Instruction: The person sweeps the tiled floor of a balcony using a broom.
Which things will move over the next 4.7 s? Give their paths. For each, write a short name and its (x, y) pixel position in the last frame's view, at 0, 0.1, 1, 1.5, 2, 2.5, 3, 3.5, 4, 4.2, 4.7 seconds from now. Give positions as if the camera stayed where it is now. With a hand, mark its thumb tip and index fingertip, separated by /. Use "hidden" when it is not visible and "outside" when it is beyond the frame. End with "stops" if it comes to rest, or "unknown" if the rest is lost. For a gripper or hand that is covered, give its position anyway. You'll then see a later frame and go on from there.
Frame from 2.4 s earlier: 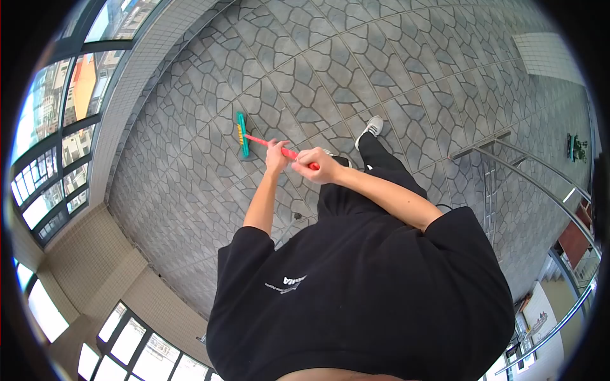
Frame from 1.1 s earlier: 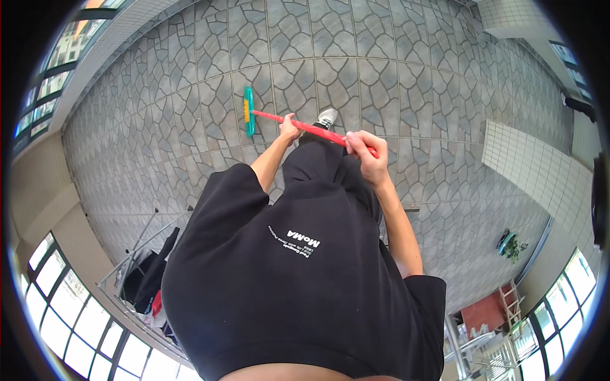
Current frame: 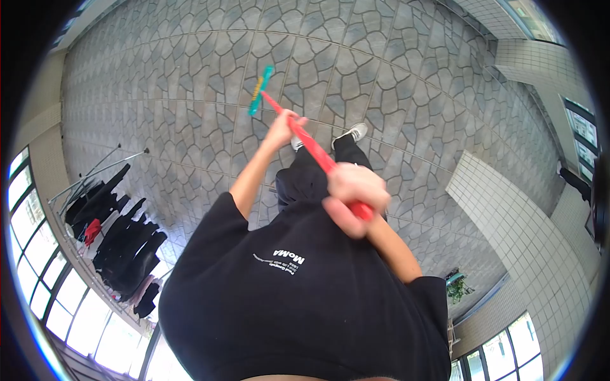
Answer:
broom with red handle and teal head: (284, 116) (279, 118) (242, 154) (128, 124) (104, 90) (107, 125) (148, 143) (123, 139) (71, 127) (119, 99) (176, 114)
left hand: (305, 122)/(296, 118) (295, 117)/(284, 113) (286, 142)/(279, 138) (161, 116)/(151, 114) (200, 187)/(204, 189) (171, 176)/(171, 176) (212, 167)/(214, 168) (211, 154)/(215, 155) (190, 135)/(197, 137) (153, 109)/(173, 103) (194, 103)/(195, 110)
right hand: (327, 200)/(342, 205) (304, 168)/(316, 181) (191, 247)/(197, 236) (111, 165)/(118, 156) (112, 77)/(118, 78) (118, 132)/(122, 132) (167, 146)/(174, 153) (93, 94)/(108, 95) (87, 139)/(101, 148) (119, 123)/(127, 126) (144, 145)/(157, 152)

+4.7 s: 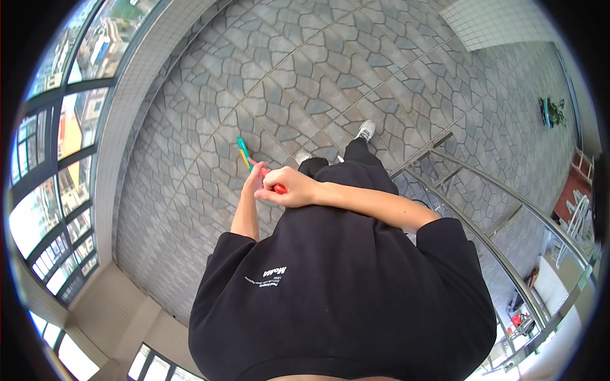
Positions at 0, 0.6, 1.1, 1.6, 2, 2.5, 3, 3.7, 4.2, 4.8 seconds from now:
broom with red handle and teal head: (261, 170) (360, 129) (392, 71) (423, 31) (460, 7) (475, 9) (473, 17) outside stops
left hand: (264, 161)/(270, 167) (344, 126)/(348, 140) (375, 84)/(378, 96) (402, 47)/(403, 55) (440, 18)/(437, 25) (457, 13)/(457, 18) (454, 21)/(455, 25) outside outside (451, 109)/(448, 113)
right hand: (260, 197)/(277, 195) (407, 139)/(422, 142) (442, 46)/(455, 55) (463, 2)/(471, 10) outside unknown

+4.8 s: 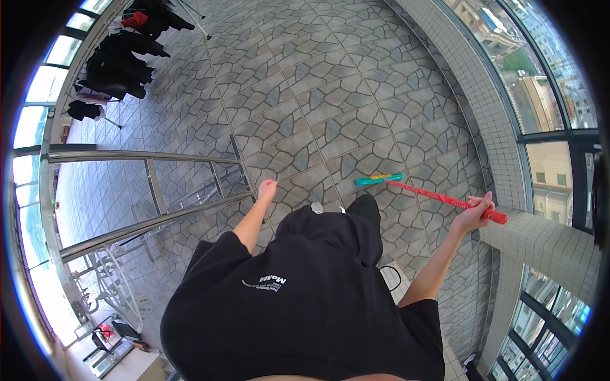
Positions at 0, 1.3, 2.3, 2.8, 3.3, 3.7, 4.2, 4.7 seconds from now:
broom with red handle and teal head: (434, 195) outside outside outside outside outside (315, 13) (370, 75)
left hand: (276, 181)/(274, 181) (270, 49)/(281, 61) (262, 36)/(263, 35) (252, 11)/(250, 11) outside (290, 2)/(290, 1) (310, 35)/(309, 35) (350, 87)/(348, 86)
right hand: (491, 194)/(482, 205) outside outside outside outside outside outside (397, 67)/(384, 71)

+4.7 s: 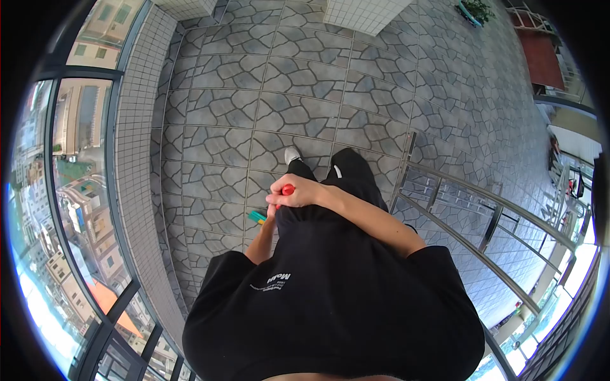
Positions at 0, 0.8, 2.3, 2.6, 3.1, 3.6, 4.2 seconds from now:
broom with red handle and teal head: (275, 203) (310, 75) outside outside outside hidden outside
left hand: (286, 200)/(288, 202) (308, 93)/(312, 97) outside outside outside outside outside
right hand: (269, 200)/(287, 202) (316, 31)/(328, 35) outside outside unknown

